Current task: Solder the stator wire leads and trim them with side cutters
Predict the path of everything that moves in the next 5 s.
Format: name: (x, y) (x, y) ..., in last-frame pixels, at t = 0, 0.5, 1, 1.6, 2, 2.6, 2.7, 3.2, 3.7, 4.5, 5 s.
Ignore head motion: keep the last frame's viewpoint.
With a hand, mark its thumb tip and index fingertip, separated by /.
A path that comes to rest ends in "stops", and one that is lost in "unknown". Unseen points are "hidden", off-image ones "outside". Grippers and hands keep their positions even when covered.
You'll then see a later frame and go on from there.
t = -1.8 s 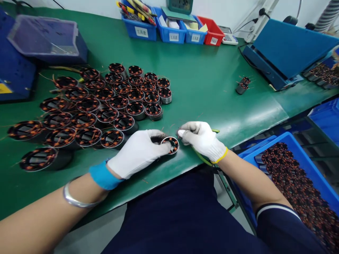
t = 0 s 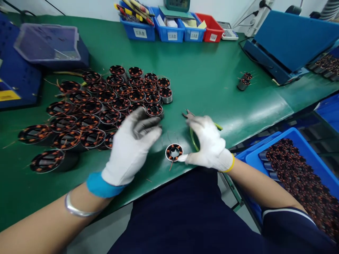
green-handled side cutters: (196, 125) (199, 128) (198, 127) (197, 136) (196, 134) (193, 130) (192, 130) (188, 130) (189, 128) (186, 120) (187, 133)
left hand: (164, 127)/(149, 108) (174, 142)/(161, 121) (176, 147)/(163, 121) (176, 143)/(170, 122) (178, 144)/(170, 122) (177, 143)/(171, 122) (177, 143)/(171, 121) (176, 143)/(171, 120) (177, 143)/(171, 120) (169, 141)/(165, 121) (168, 142)/(159, 123)
right hand: (179, 160)/(186, 122) (203, 154)/(201, 121) (207, 135)/(205, 124) (213, 143)/(198, 124) (212, 139)/(197, 123) (207, 135)/(192, 121) (205, 135)/(190, 121) (203, 134)/(187, 123) (203, 132)/(188, 121) (203, 126)/(187, 111) (202, 137)/(191, 121)

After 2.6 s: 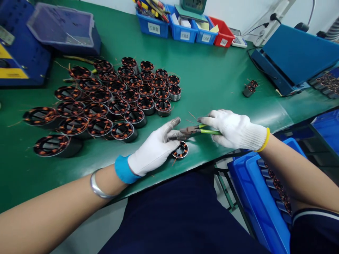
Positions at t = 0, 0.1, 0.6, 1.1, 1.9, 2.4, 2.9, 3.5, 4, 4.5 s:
green-handled side cutters: (200, 130) (199, 130) (196, 129) (197, 127) (196, 119) (195, 132) (193, 131) (194, 132) (196, 130) (194, 134)
left hand: (185, 141)/(178, 119) (185, 141)/(179, 119) (185, 141)/(179, 118) (186, 141)/(179, 118) (178, 138)/(173, 118) (177, 139)/(166, 119) (179, 136)/(169, 119) stops
right hand: (213, 136)/(200, 121) (212, 136)/(198, 120) (210, 134)/(194, 122) (210, 132)/(195, 120) (211, 127)/(196, 110) (209, 137)/(200, 120) (206, 137)/(199, 126) (207, 138)/(198, 122) (206, 136)/(200, 125) (204, 139)/(198, 129)

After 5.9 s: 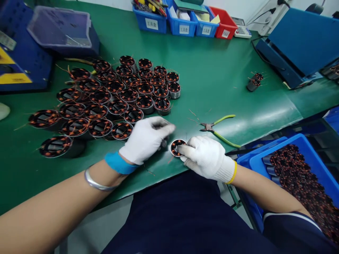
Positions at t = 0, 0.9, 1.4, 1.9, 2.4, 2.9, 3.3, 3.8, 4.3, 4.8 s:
copper-wound stator: (179, 148) (248, 102) (251, 99) stops
copper-wound stator: (123, 131) (120, 133) (171, 140) (179, 137) (179, 135) (177, 133) (177, 134) stops
left hand: (175, 125)/(170, 129) (124, 141)/(121, 130) (169, 146)/(169, 132) (189, 140)/(177, 111) (187, 142)/(174, 109) (182, 141)/(172, 107) (184, 141)/(172, 107) (183, 142)/(173, 108) (183, 142)/(170, 106) (183, 143)/(167, 104)
right hand: (184, 158)/(178, 149) (245, 105)/(250, 97) (194, 149)/(187, 134) (191, 132)/(195, 137) (191, 125)/(191, 127) (177, 139)/(175, 135) (180, 134)/(180, 135) (178, 135)/(179, 137) (175, 133)/(171, 132) (175, 133)/(171, 133)

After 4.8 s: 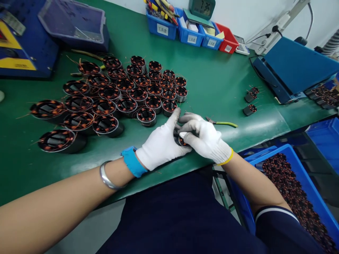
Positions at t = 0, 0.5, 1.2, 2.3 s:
left hand: (190, 146)/(179, 108) (189, 147)/(182, 109) (191, 146)/(185, 113) (193, 144)/(196, 135)
right hand: (186, 136)/(181, 135) (202, 130)/(200, 130) (202, 142)/(195, 131) (196, 145)/(192, 142)

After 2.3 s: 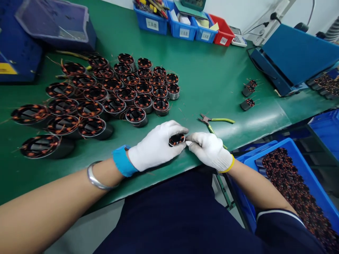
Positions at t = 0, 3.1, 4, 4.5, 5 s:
copper-wound stator: (177, 140) (190, 157) (181, 144) (168, 138) (165, 131)
right hand: (189, 144)/(185, 141) (204, 156)/(203, 161) (196, 148)/(188, 143) (217, 140)/(225, 110) (216, 134)/(221, 129)

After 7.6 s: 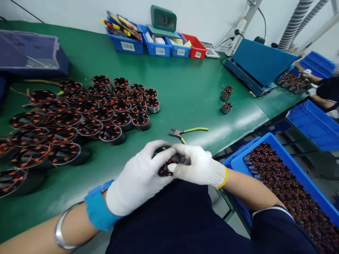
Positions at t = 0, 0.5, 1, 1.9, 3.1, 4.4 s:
copper-wound stator: (166, 162) (176, 148) (176, 147) (174, 144) (170, 155) (159, 152)
left hand: (171, 167)/(175, 153) (155, 175)/(150, 176) (159, 163)/(165, 160) (170, 153)/(163, 150) (149, 135)/(142, 151) (163, 148)/(164, 147)
right hand: (168, 168)/(165, 158) (176, 155)/(175, 133) (175, 154)/(173, 131) (171, 147)/(178, 134) (168, 156)/(175, 147) (160, 174)/(168, 152)

